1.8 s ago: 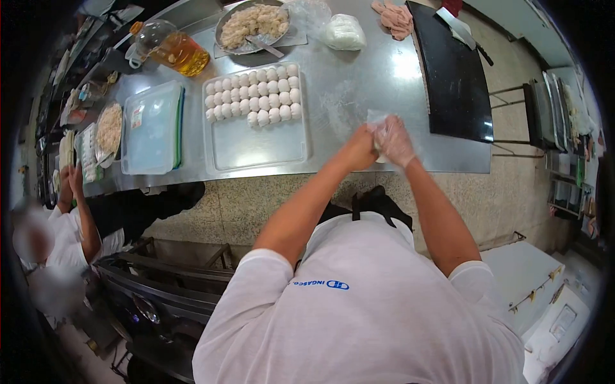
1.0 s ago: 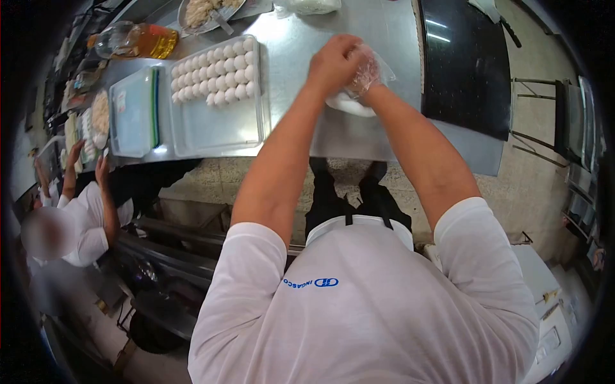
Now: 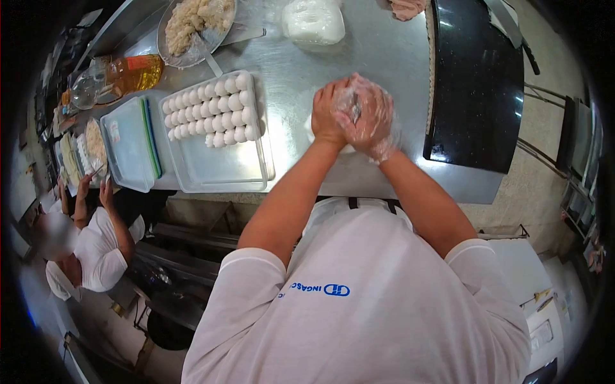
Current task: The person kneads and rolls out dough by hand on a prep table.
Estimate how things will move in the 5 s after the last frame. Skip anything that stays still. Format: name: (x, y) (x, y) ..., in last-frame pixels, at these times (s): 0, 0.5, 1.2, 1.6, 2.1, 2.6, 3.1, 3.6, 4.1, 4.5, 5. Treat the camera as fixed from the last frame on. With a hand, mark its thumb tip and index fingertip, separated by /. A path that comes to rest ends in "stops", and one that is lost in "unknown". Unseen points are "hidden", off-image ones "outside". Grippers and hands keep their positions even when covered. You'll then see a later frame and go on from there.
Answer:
white dough piece: (336, 125) (362, 147) (359, 145) (358, 143) (363, 163) (338, 121) (361, 144) (361, 167) (369, 130) (378, 152) (342, 122)
left hand: (360, 104)/(355, 77) (358, 166)/(365, 131) (378, 150)/(380, 131) (385, 101)/(372, 88) (396, 155)/(397, 131) (376, 93)/(371, 66) (358, 160)/(361, 126) (357, 175)/(360, 151) (389, 97)/(378, 84) (407, 159)/(397, 135) (380, 112)/(375, 88)
right hand: (334, 114)/(353, 85) (372, 112)/(372, 101) (345, 120)/(348, 99) (342, 111)/(347, 91) (385, 172)/(401, 145) (352, 94)/(372, 66) (371, 120)/(375, 124) (336, 144)/(344, 132) (353, 92)/(357, 76) (401, 154)/(399, 137) (366, 101)/(380, 80)

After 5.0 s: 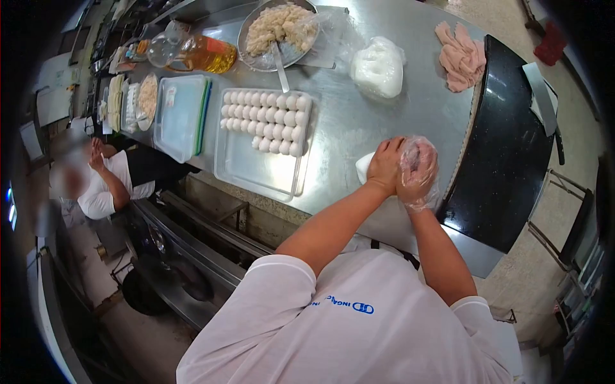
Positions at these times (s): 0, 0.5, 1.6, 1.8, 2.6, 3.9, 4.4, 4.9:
white dough piece: (375, 167) (389, 154) (394, 177) (381, 184) (372, 154) (371, 189) (383, 209) (364, 164)
left hand: (409, 168)/(412, 146) (411, 156)/(411, 127) (418, 153)/(416, 129) (417, 155)/(408, 154) (404, 155)/(406, 145) (371, 195)/(384, 137) (392, 209)/(391, 182) (394, 157)/(393, 141)
right hand: (401, 155)/(418, 141) (408, 127)/(421, 129) (395, 134)/(400, 120) (381, 170)/(386, 163) (389, 151)/(404, 134) (377, 150)/(384, 137) (390, 193)/(390, 174) (382, 155)/(398, 132)

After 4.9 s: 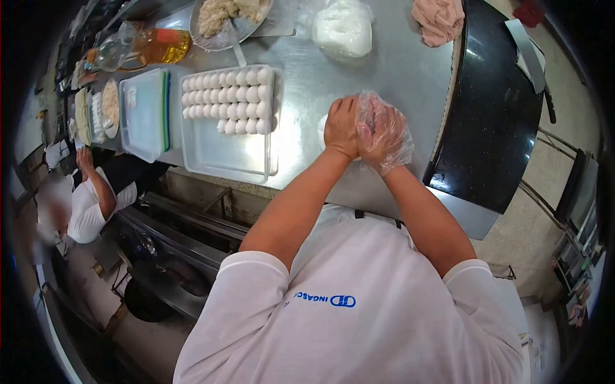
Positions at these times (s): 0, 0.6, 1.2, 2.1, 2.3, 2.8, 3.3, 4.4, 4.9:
white dough piece: (338, 132) (367, 136) (359, 149) (347, 169) (340, 147) (354, 122) (352, 192) hidden (354, 136)
left hand: (372, 120)/(369, 104) (361, 139)/(367, 114) (345, 171)/(354, 133) (378, 172)/(378, 155) (378, 150)/(377, 132) (385, 105)/(374, 73) (354, 201)/(359, 170) (381, 180)/(380, 168) (373, 99)/(375, 81)
right hand: (357, 120)/(372, 93) (375, 106)/(374, 104) (341, 141)/(353, 130) (369, 169)/(379, 154) (368, 137)/(376, 121) (381, 81)/(387, 77) (354, 174)/(367, 167) (382, 187)/(386, 168) (373, 101)/(377, 90)

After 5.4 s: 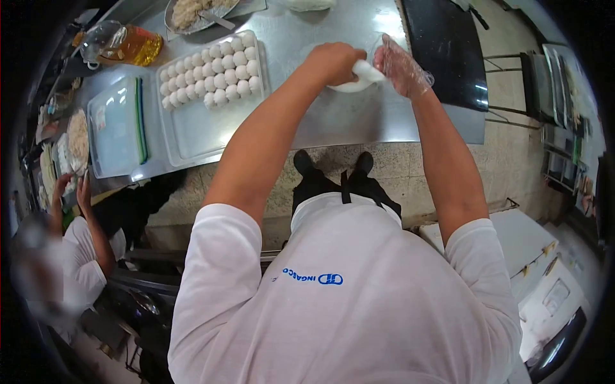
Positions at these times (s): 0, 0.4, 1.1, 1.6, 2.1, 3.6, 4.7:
white dough piece: (359, 77) (358, 81) (356, 89) (345, 87) (338, 63) hidden (348, 69)
left hand: (355, 80)/(361, 63) (342, 120)/(344, 87) (367, 84)/(353, 67) (375, 80)/(368, 61) (359, 39)/(350, 15) (380, 81)/(374, 68) (360, 24)/(345, 8)
right hand: (383, 39)/(376, 56) (341, 93)/(347, 81) (343, 57)/(341, 55) (369, 73)/(370, 57) (353, 23)/(352, 12) (382, 65)/(371, 56) (376, 27)/(371, 18)

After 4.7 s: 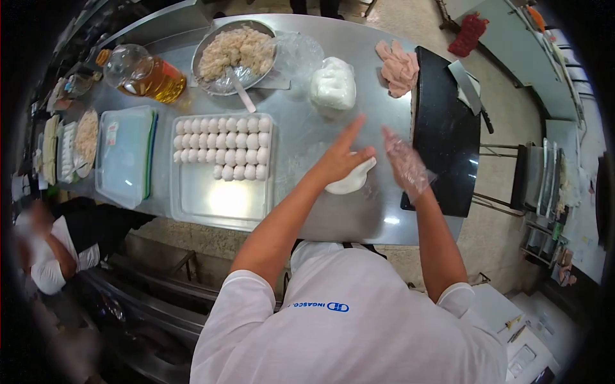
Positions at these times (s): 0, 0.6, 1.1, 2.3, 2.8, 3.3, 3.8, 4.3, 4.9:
white dough piece: (352, 177) (352, 177) (352, 177) (354, 186) (352, 220) (356, 179) (340, 198) (328, 226) (352, 185)
clear tray of dumplings: (222, 170) (222, 170) (222, 170) (222, 170) (222, 170) (222, 170) (208, 162) (198, 156) (198, 156)
plastic-wrapped dough lump: (333, 84) (333, 84) (340, 84) (352, 75) stops
left hand: (370, 147)/(362, 121) (420, 104)/(397, 102) (356, 112)/(356, 74) (381, 180)/(378, 164) (379, 252)/(379, 240) (349, 163)/(350, 148) (270, 177)/(273, 170) (347, 252)/(350, 241) (353, 161)/(350, 161)
right hand: (384, 146)/(383, 131) (429, 147)/(413, 131) (410, 86)/(405, 77) (336, 191)/(337, 163) (342, 239)/(342, 220) (336, 158)/(342, 145) (329, 181)/(341, 184) (315, 252)/(324, 231) (324, 191)/(329, 163)

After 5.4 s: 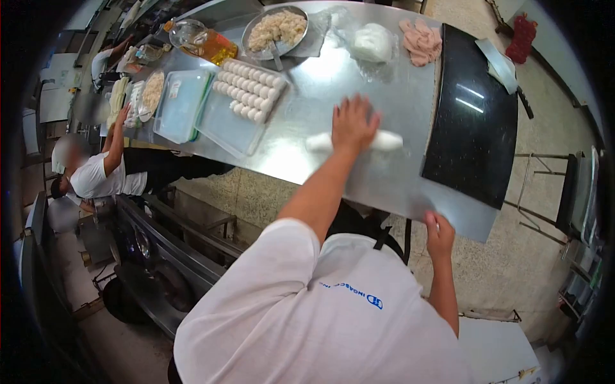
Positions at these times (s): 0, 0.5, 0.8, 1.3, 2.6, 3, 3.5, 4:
white dough piece: (354, 141) (348, 181) (348, 133) (340, 173) (343, 139) (349, 174) (348, 145) (361, 136)
left hand: (378, 116)/(364, 96) (356, 205)/(355, 177) (358, 117)/(355, 92) (333, 187)/(332, 157) (251, 143)/(247, 148) (254, 136)/(251, 141) (340, 139)/(341, 125) (349, 109)/(334, 86)
right hand: (428, 216)/(427, 215) (342, 203)/(343, 177) (349, 115)/(353, 93) (346, 197)/(362, 176) (323, 124)/(336, 103) (334, 187)/(345, 165) (348, 143)/(361, 124) (375, 119)/(387, 97)

